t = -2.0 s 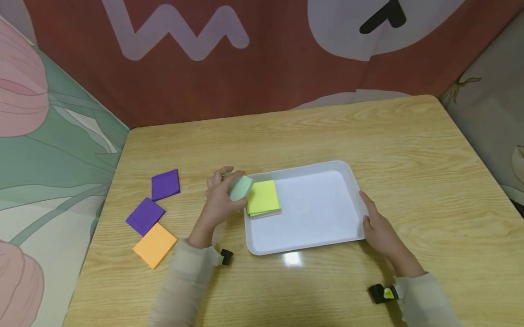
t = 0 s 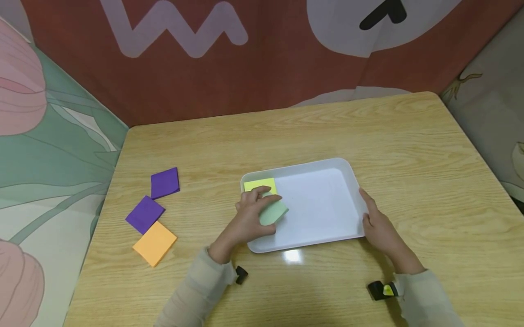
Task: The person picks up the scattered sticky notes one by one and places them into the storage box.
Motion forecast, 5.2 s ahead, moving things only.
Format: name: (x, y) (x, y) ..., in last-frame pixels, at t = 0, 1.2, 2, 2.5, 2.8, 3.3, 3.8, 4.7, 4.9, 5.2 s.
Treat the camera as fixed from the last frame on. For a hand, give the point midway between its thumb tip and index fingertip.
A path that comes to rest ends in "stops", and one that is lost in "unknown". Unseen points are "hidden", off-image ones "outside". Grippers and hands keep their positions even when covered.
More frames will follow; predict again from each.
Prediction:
mint green sticky note pad: (271, 212) (281, 228) (276, 230) stops
left hand: (280, 214) (291, 232) (288, 240) (288, 239) (289, 237) (286, 231) (270, 218) (221, 192) (211, 189) (204, 187)

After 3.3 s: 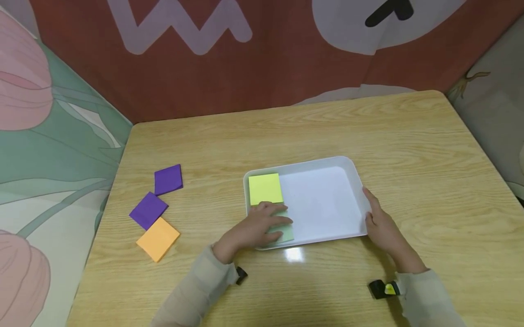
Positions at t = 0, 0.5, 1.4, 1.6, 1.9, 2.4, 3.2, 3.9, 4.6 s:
left hand: (288, 229) (273, 216) (224, 190) (214, 186) (207, 185) (193, 182) (184, 179) (178, 178) (176, 174)

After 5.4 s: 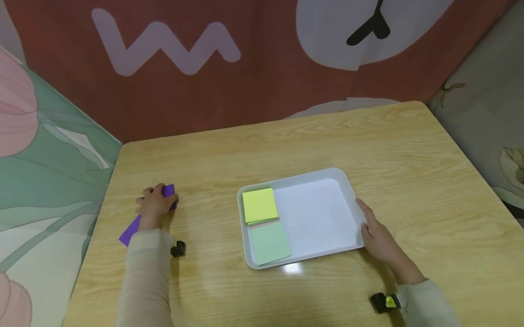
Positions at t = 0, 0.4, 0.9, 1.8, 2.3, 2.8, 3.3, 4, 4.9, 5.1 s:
purple sticky note pad: (163, 194) (166, 198) (172, 196) (189, 197) (197, 201) (205, 204) (220, 207) (230, 211) (251, 217) (257, 221)
left hand: (170, 190) (173, 194) (179, 193) (198, 197) (206, 200) (213, 204) (228, 208) (239, 212) (260, 220) (266, 224)

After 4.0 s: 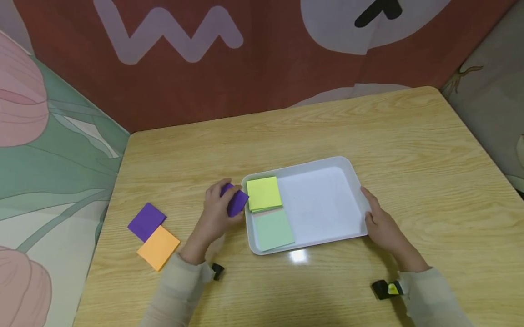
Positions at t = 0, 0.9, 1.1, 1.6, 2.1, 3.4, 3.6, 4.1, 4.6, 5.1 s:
purple sticky note pad: (234, 200) (255, 206) (261, 210) (272, 219) (273, 226) stops
left hand: (243, 202) (263, 210) (270, 213) (282, 224) (285, 233) (278, 233) (268, 225) (247, 217) (221, 219) (199, 227)

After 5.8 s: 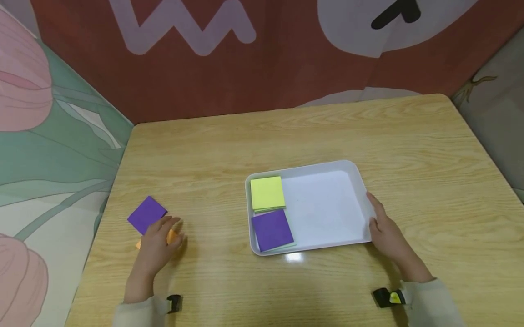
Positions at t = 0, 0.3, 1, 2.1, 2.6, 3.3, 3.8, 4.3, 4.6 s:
orange sticky note pad: (158, 242) (158, 242) (160, 240) (169, 237) (175, 234) (222, 222) (246, 223) (256, 220) (259, 221)
left hand: (181, 229) (176, 234) (170, 238) (177, 233) (184, 229) (232, 222) (255, 226) (263, 225) (267, 226)

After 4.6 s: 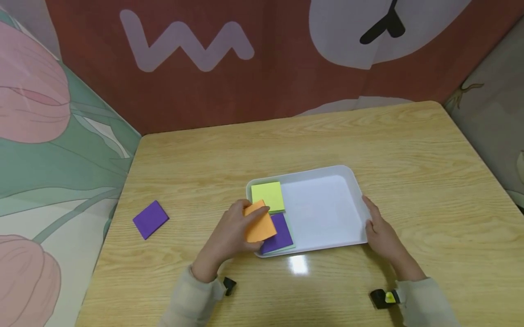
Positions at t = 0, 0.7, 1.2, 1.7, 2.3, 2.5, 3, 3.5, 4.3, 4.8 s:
orange sticky note pad: (259, 222) (270, 226) (272, 228) (272, 231) stops
purple sticky note pad: (151, 220) (151, 220) (151, 220) (151, 220) (151, 220) (151, 220) (151, 220) (151, 220) (154, 217) (162, 218)
left hand: (267, 227) (279, 231) (282, 233) (282, 236) (278, 237) (262, 229) (217, 213) (185, 211) (162, 213) (166, 216)

